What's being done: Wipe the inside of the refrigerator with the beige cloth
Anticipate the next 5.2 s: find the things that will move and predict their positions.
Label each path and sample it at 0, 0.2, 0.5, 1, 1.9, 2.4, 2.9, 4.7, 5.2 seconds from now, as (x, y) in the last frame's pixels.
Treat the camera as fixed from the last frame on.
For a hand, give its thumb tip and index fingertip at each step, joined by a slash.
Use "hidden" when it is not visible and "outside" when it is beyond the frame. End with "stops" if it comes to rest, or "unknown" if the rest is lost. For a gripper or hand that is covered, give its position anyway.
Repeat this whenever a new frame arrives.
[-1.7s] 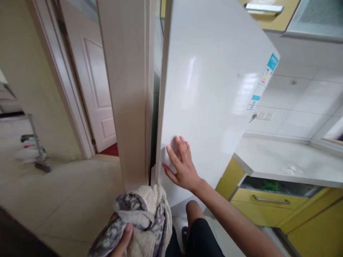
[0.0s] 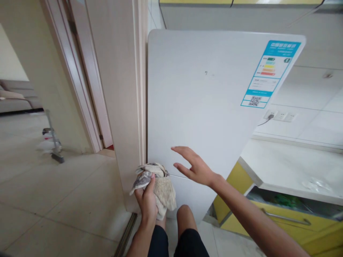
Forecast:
beige cloth with grey pattern: (156, 187) (171, 181) (191, 175) (238, 183) (258, 168) (264, 169) stops
left hand: (154, 173)/(150, 171) (170, 169)/(165, 167) (200, 174)/(196, 169) (244, 201)/(254, 176) (168, 201)/(167, 194) (157, 207)/(152, 192) outside/(151, 232) unknown
right hand: (176, 166)/(171, 149) (190, 199)/(188, 175) (199, 194)/(203, 171) (242, 179)/(246, 167) (267, 167)/(259, 159) (224, 218)/(216, 205) (186, 255)/(189, 234) (189, 254)/(192, 236) outside/(193, 236)

